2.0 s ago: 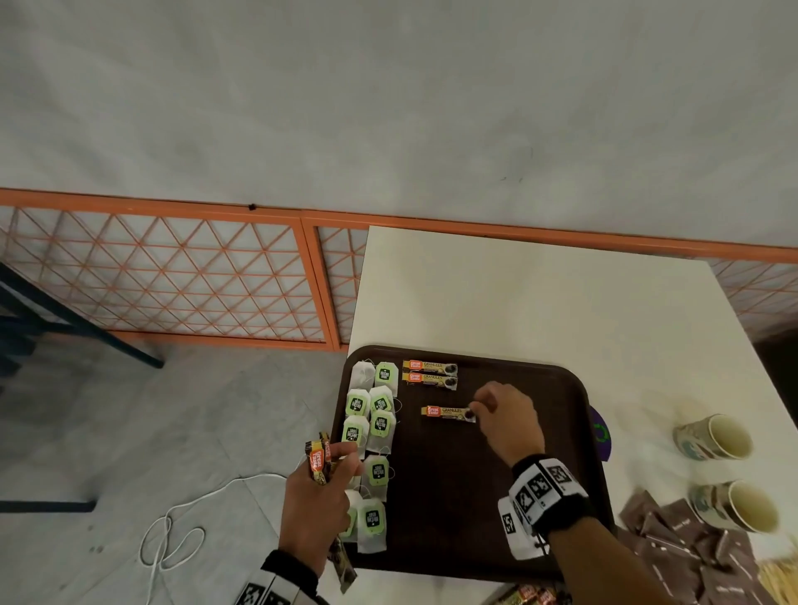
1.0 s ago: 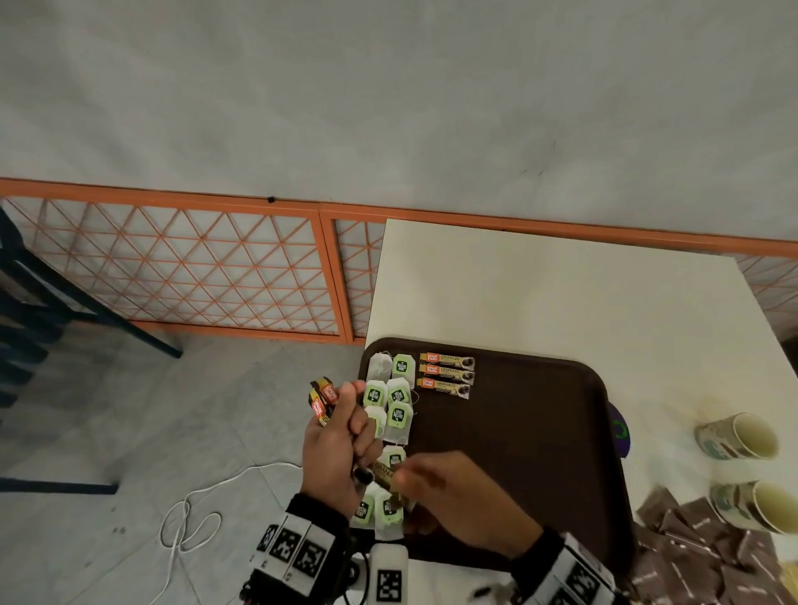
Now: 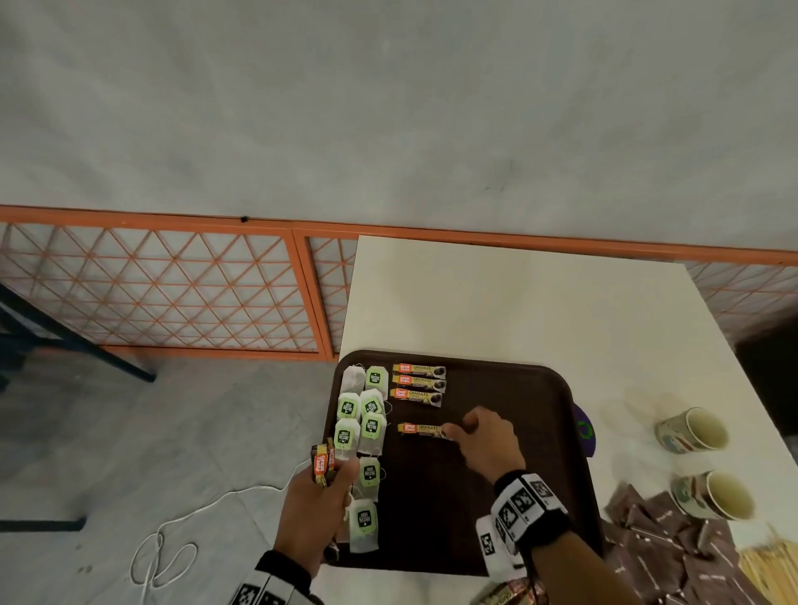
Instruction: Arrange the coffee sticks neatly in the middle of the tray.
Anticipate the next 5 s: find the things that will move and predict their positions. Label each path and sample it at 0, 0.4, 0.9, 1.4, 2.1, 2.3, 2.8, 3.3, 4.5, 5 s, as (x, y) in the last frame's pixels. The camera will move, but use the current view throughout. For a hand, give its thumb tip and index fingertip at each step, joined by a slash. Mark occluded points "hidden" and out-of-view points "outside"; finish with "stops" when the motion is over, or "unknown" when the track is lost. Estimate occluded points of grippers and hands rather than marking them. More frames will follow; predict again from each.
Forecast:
yellow coffee stick: (423, 429) (412, 414) (416, 404) stops
yellow coffee stick: hidden hidden hidden (410, 430) (433, 434) (426, 434) (409, 418) stops
yellow coffee stick: hidden hidden hidden hidden hidden hidden hidden (381, 459) (409, 428) (414, 430)
yellow coffee stick: hidden hidden hidden hidden hidden hidden hidden hidden (306, 478) (357, 475)
bunch of coffee sticks: (323, 463) (297, 470) (279, 426) (348, 429) (303, 487) (297, 481) (279, 452) (365, 442) hidden hidden
left hand: (357, 462)/(355, 483) (333, 467)/(326, 492) (304, 410)/(323, 426) (375, 415)/(391, 432) (337, 485)/(344, 500) (330, 478)/(338, 496) (287, 427)/(330, 450) (387, 419)/(414, 442) (280, 448)/(339, 465) (330, 431)/(389, 484)
right hand: (446, 426)/(461, 427) (423, 420)/(416, 415) (388, 430)/(394, 435) (432, 439)/(426, 445) (451, 432)/(458, 433) (427, 439)/(424, 432) (402, 426)/(404, 426) (394, 490)/(392, 471) (413, 433)/(415, 432) (347, 472)/(356, 489)

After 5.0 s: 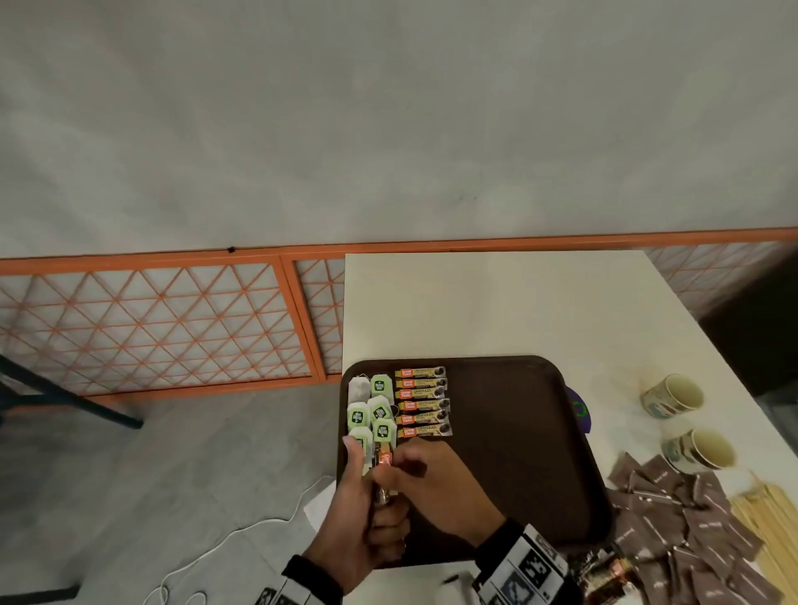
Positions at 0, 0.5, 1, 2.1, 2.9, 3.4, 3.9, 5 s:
yellow coffee stick: (384, 472) (428, 493) (440, 457) (424, 443) stops
bunch of coffee sticks: hidden hidden (529, 587) (529, 587) (555, 585) (503, 603) (491, 602) (396, 487)
bunch of dark-backed coffee sticks: (605, 575) (605, 575) (605, 575) (605, 575) outside outside outside (449, 515)
left hand: (355, 432)/(416, 475) (399, 464)/(405, 474) (368, 490)/(369, 500) (468, 573)/(465, 584) (552, 599)/(544, 563) outside/(483, 576) outside/(468, 574) (399, 453)/(419, 463)
right hand: (376, 468)/(386, 484) (429, 488)/(423, 487) (449, 457)/(456, 451) (612, 560)/(598, 553) outside/(583, 576) outside/(564, 601) outside (416, 508)/(406, 498)

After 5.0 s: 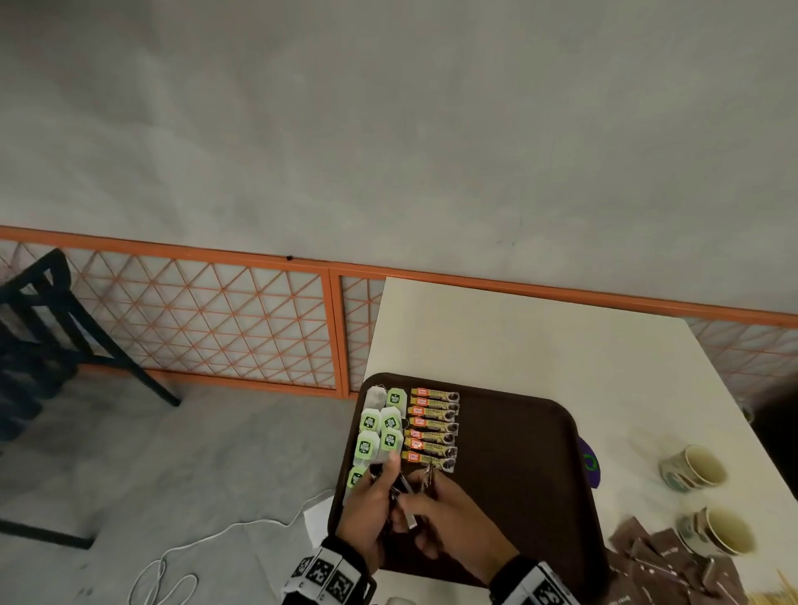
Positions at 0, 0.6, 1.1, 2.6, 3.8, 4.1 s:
bunch of coffee sticks: (389, 482) (372, 481) (415, 482) (325, 496) (346, 453) (386, 485)
yellow coffee stick: hidden (431, 459) (460, 443) (430, 486) (424, 468) (424, 468)
yellow coffee stick: hidden hidden hidden hidden (405, 467) (428, 454)
left hand: (397, 452)/(414, 469) (398, 426)/(406, 449) (447, 445)/(446, 468) (356, 470)/(344, 495) (342, 413)/(355, 448) (402, 436)/(410, 468)
right hand: (403, 503)/(396, 494) (425, 457)/(417, 463) (470, 458)/(462, 418) (435, 490)/(433, 489) (422, 490)/(429, 477) (452, 470)/(454, 471)

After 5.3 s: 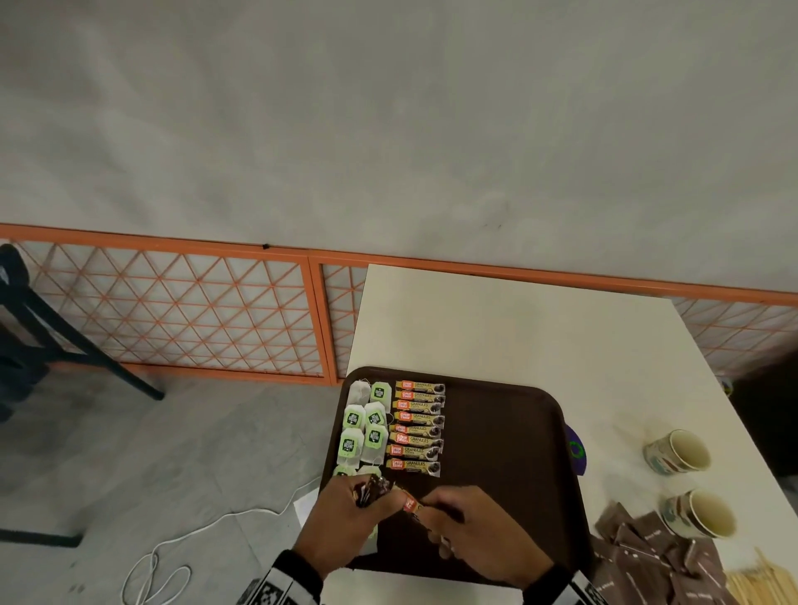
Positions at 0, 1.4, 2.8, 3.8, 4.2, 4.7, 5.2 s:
bunch of coffee sticks: (372, 492) (287, 525) (388, 504) (309, 529) (298, 514) (310, 522) (341, 543)
yellow coffee stick: (421, 510) (407, 478) hidden (408, 479) stops
yellow coffee stick: hidden hidden (412, 456) (426, 514) (409, 500) stops
left hand: (404, 490)/(392, 510) (311, 455)/(310, 501) (416, 469)/(424, 491) (341, 513)/(341, 538) (333, 500)/(327, 531) (299, 457)/(320, 489) (344, 450)/(385, 479)
right hand: (421, 512)/(415, 521) (411, 479)/(407, 478) (426, 501)/(421, 493) (451, 499)/(460, 494) (416, 499)/(410, 500) (361, 501)/(370, 505) (375, 505)/(376, 491)

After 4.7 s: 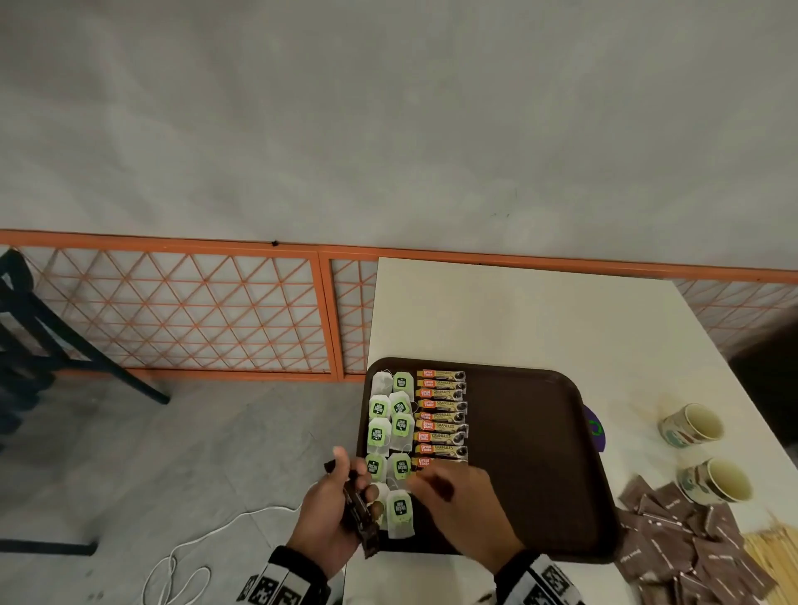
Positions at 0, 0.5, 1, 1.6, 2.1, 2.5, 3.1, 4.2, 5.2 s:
bunch of coffee sticks: (357, 506) (391, 524) hidden hidden hidden hidden hidden hidden hidden
yellow coffee stick: hidden (417, 472) (429, 490) (456, 507) (440, 493) stops
yellow coffee stick: hidden hidden hidden (341, 505) (331, 489) (388, 502) (440, 496) (443, 520) (441, 524)
left hand: (340, 445)/(364, 475) (387, 435)/(425, 462) (420, 483)/(434, 486) (370, 492)/(374, 505) (347, 472)/(365, 481) (364, 434)/(396, 419) (407, 480)/(427, 482) (386, 531)/(383, 535) (374, 535)/(370, 544)
right hand: (405, 484)/(412, 488) (421, 486)/(421, 473) (445, 500)/(445, 492) (468, 504)/(474, 498) (444, 497)/(443, 494) (401, 501)/(398, 519) (458, 522)/(456, 503) (458, 519)/(460, 518) (441, 444)/(437, 440)

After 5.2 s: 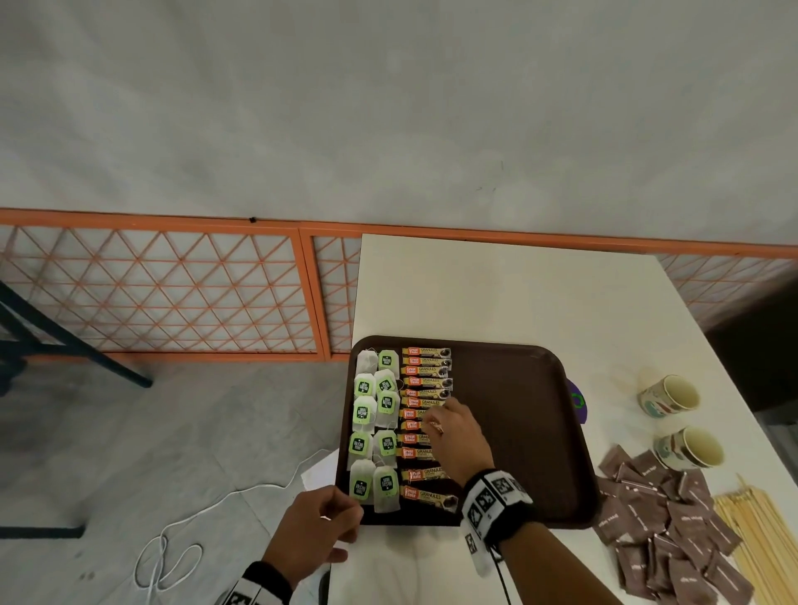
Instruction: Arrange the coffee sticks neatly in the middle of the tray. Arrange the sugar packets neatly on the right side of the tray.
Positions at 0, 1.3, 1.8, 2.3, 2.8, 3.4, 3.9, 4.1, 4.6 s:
bunch of brown sugar packets: hidden (615, 476) (615, 476) (620, 471) (639, 481) (597, 486) (572, 478) (555, 466) (507, 424)
few brown sugar packets: hidden hidden hidden (703, 527) (712, 539) (686, 524) (638, 462) (593, 448) (543, 413)
left hand: (360, 511)/(356, 520) (430, 510)/(425, 521) (665, 514)/(670, 508) (643, 520)/(653, 490) (659, 493)/(663, 482) (625, 478)/(615, 462) (609, 441)/(598, 458) (588, 437)/(578, 447) (528, 400)/(524, 401)
right hand: (426, 420)/(422, 417) (528, 496)/(523, 500) (715, 533)/(686, 495) (710, 522)/(698, 510) (716, 537)/(696, 506) (675, 539)/(679, 524) (648, 457)/(632, 456) (577, 457)/(574, 450) (583, 413)/(572, 411)

